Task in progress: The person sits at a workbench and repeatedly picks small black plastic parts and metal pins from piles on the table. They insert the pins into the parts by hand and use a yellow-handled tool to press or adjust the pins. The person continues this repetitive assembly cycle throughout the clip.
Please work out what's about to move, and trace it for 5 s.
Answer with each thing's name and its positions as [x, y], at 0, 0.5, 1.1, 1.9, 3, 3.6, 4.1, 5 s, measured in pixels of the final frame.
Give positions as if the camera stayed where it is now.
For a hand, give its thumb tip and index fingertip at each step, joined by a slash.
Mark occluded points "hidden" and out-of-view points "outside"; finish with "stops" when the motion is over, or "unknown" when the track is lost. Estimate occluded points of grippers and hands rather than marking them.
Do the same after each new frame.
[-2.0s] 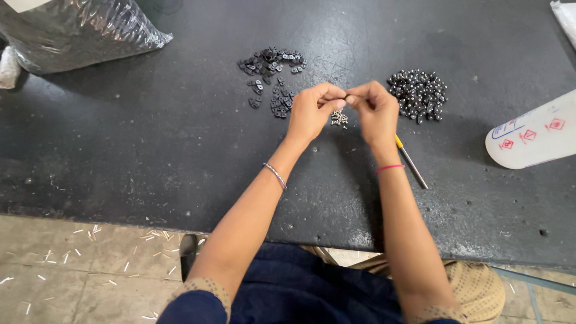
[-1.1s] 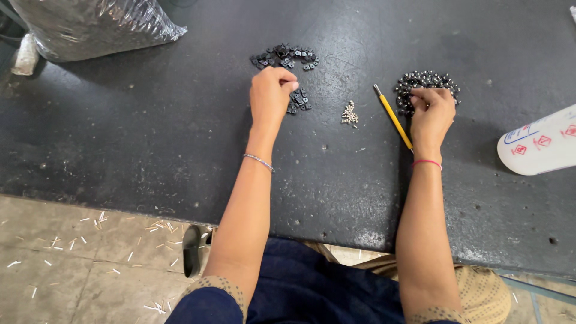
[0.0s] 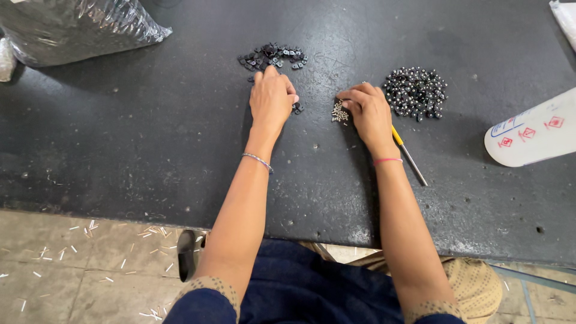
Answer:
small black plastic part: hidden [322, 86] [337, 91] [342, 96] [329, 78] [338, 88] [342, 91] [345, 96]
left hand: [297, 98]/[292, 95] [320, 91]/[319, 79] [333, 95]/[332, 89] [335, 98]/[337, 92] [328, 83]/[331, 74] [335, 92]/[333, 90] [338, 96]/[336, 92] [340, 97]/[338, 93]
right hand: [343, 103]/[339, 96] [352, 92]/[354, 88] [341, 94]/[345, 89] [343, 98]/[345, 94] [343, 103]/[343, 100] [346, 90]/[347, 86] [345, 94]/[348, 89] [348, 97]/[348, 91]

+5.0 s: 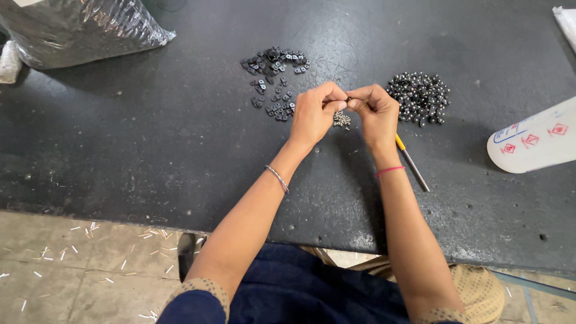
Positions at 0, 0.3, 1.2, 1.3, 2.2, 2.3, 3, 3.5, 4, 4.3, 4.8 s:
small black plastic part: [347, 100] [345, 96] [401, 84] hidden hidden hidden hidden hidden hidden hidden hidden
small black plastic part: hidden hidden hidden hidden [310, 89] [317, 91] [325, 98] [334, 98] [338, 99] [342, 98] [346, 89]
left hand: [342, 101]/[341, 97] [339, 97]/[339, 95] [315, 84]/[314, 73] [290, 75]/[288, 67] [305, 91]/[303, 86] [310, 93]/[310, 88] [319, 99]/[320, 93] [329, 102]/[327, 96] [334, 103]/[332, 98] [337, 101]/[337, 95] [340, 95]/[340, 90]
right hand: [350, 101]/[351, 95] [348, 100]/[349, 92] [403, 84]/[406, 86] [420, 84]/[425, 79] [342, 111]/[339, 102] [342, 111]/[339, 103] [340, 111]/[340, 107] [341, 101]/[345, 99] [342, 101]/[347, 98] [345, 100]/[344, 93] [351, 93]/[349, 87]

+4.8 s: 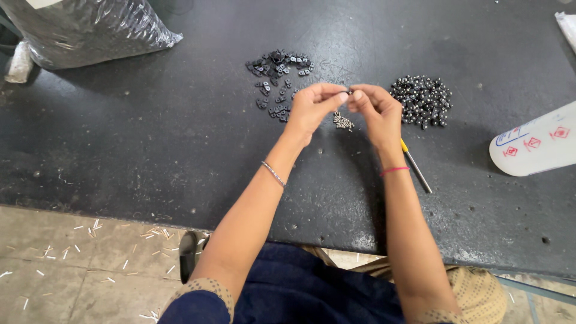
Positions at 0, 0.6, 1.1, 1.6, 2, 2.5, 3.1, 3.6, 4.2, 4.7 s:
small black plastic part: [349, 92] [327, 84] [330, 87] [339, 97] [341, 100] [343, 101] [349, 103] [350, 104] [352, 98] [332, 84]
left hand: [343, 97]/[343, 92] [327, 90]/[330, 78] [330, 94]/[333, 83] [336, 103]/[333, 96] [339, 106]/[337, 100] [340, 106]/[339, 100] [347, 108]/[346, 103] [347, 107]/[346, 103] [349, 104]/[348, 98] [331, 89]/[330, 85]
right hand: [354, 95]/[352, 89] [341, 116]/[339, 108] [342, 117]/[339, 110] [348, 100]/[352, 99] [346, 102]/[350, 100] [346, 103]/[347, 98] [352, 97]/[354, 101] [352, 98]/[356, 101] [365, 91]/[362, 93] [380, 117]/[387, 115]

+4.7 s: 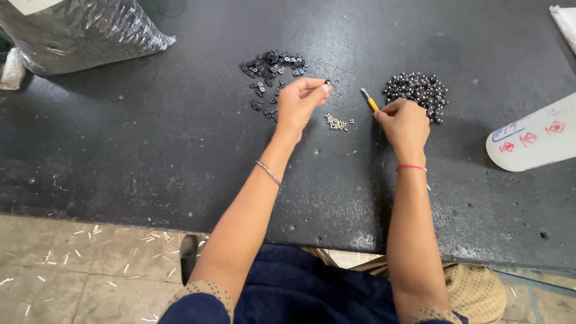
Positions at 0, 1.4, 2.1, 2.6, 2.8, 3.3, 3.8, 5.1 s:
yellow-handled metal tool: [396, 138] [368, 118] [370, 117] [371, 117] [371, 117] [370, 117] [370, 118] [383, 133]
small black plastic part: [328, 83] [313, 89] [315, 93] [315, 93] [314, 92] [315, 92] [315, 93] [334, 103]
left hand: [326, 88]/[326, 84] [311, 94]/[313, 85] [315, 99]/[316, 89] [314, 99]/[316, 89] [314, 98]/[315, 89] [313, 98]/[315, 89] [313, 97]/[315, 89] [330, 104]/[333, 96]
right hand: [377, 115]/[384, 113] [342, 107]/[344, 103] [346, 104]/[345, 104] [346, 104]/[348, 101] [345, 108]/[349, 104] [348, 103]/[349, 104] [345, 104]/[349, 103] [338, 108]/[338, 99]

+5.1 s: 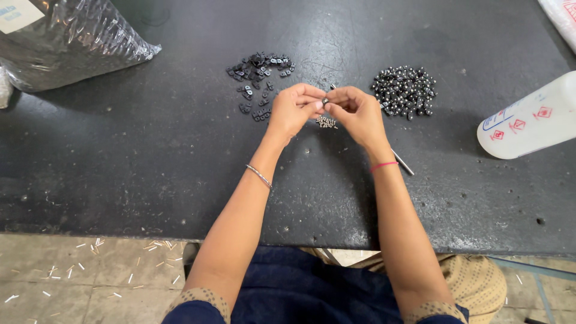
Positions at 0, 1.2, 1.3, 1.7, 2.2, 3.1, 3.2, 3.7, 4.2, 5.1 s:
small black plastic part: hidden [287, 83] [294, 80] [313, 89] [325, 94] [332, 97] [332, 97] [335, 98] [337, 95] [328, 90]
left hand: [321, 103]/[323, 94] [284, 86]/[279, 87] [292, 84]/[288, 82] [310, 93]/[305, 91] [320, 99]/[320, 93] [327, 102]/[327, 96] [328, 101]/[326, 95] [329, 102]/[329, 97] [335, 100]/[335, 94] [324, 97]/[323, 91]
right hand: [329, 106]/[329, 97] [349, 117]/[347, 107] [348, 121]/[345, 110] [335, 118]/[335, 111] [336, 99]/[336, 92] [337, 98]/[340, 94] [338, 97]/[340, 94] [339, 99]/[339, 91] [341, 96]/[341, 91] [336, 94]/[341, 92]

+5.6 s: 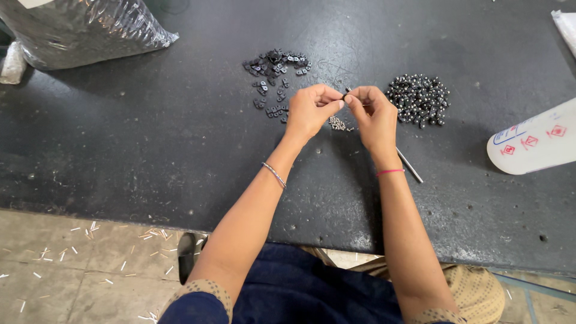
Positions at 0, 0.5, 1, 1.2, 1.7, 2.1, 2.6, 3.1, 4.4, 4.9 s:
yellow-handled metal tool: [384, 134] [384, 134] [384, 134] [384, 134] [384, 134] [384, 134] [384, 134] [384, 134] [374, 120] [370, 119]
small black plastic part: [344, 97] [346, 92] [347, 94] [349, 95] [349, 100] [351, 102] [348, 100] [350, 105] [316, 80] [316, 86]
left hand: [340, 102]/[340, 97] [341, 99]/[339, 95] [344, 101]/[342, 96] [346, 101]/[344, 97] [345, 103]/[345, 97] [346, 104]/[347, 100] [344, 104]/[341, 100] [348, 108]/[346, 105] [312, 84]/[315, 75] [313, 89]/[315, 81]
right hand: [350, 98]/[353, 96] [354, 95]/[354, 89] [352, 97]/[356, 93] [352, 96]/[355, 92] [352, 101]/[351, 93] [354, 102]/[354, 99] [355, 98]/[350, 96] [351, 101]/[355, 102] [348, 103]/[351, 96] [342, 109]/[347, 101]

